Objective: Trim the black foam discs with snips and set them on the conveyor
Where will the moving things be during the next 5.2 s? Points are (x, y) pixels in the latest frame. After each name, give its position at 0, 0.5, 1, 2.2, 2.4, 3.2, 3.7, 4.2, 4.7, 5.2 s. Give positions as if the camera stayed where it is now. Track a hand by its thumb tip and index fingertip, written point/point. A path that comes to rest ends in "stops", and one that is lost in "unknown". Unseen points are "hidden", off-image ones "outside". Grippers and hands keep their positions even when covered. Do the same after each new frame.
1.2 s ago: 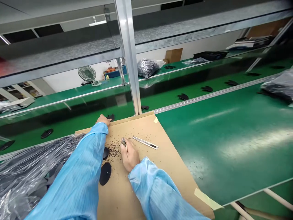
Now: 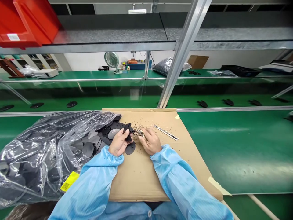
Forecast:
small metal snips: (140, 133) (140, 135) (139, 136) (134, 140) (134, 140) (135, 141) (134, 147) (135, 146) (149, 136) (147, 135)
stack of black foam discs: (128, 131) (128, 131) (127, 132) (128, 136) (128, 136) (130, 138) (126, 127) (124, 128) (133, 135) (133, 135)
single black foam disc: (130, 148) (130, 148) (130, 148) (130, 148) (130, 148) (130, 148) (129, 147) (131, 145) (139, 137) hidden
left hand: (130, 130)/(129, 130) (130, 130)/(128, 130) (130, 130)/(128, 130) (130, 132)/(131, 129) (131, 132)/(131, 129) (132, 132)/(132, 130) (123, 126)/(120, 126) (128, 130)/(124, 127) (138, 137)/(135, 130) (137, 136)/(135, 130)
right hand: (140, 136)/(139, 128) (138, 137)/(138, 130) (139, 137)/(138, 133) (134, 143)/(133, 136) (134, 143)/(133, 137) (135, 145)/(135, 140) (135, 147)/(131, 145) (137, 146)/(133, 144) (143, 136)/(143, 135) (141, 137)/(142, 134)

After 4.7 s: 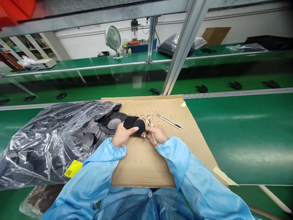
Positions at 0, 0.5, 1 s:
left hand: (138, 127)/(135, 119) (137, 126)/(135, 120) (139, 128)/(138, 124)

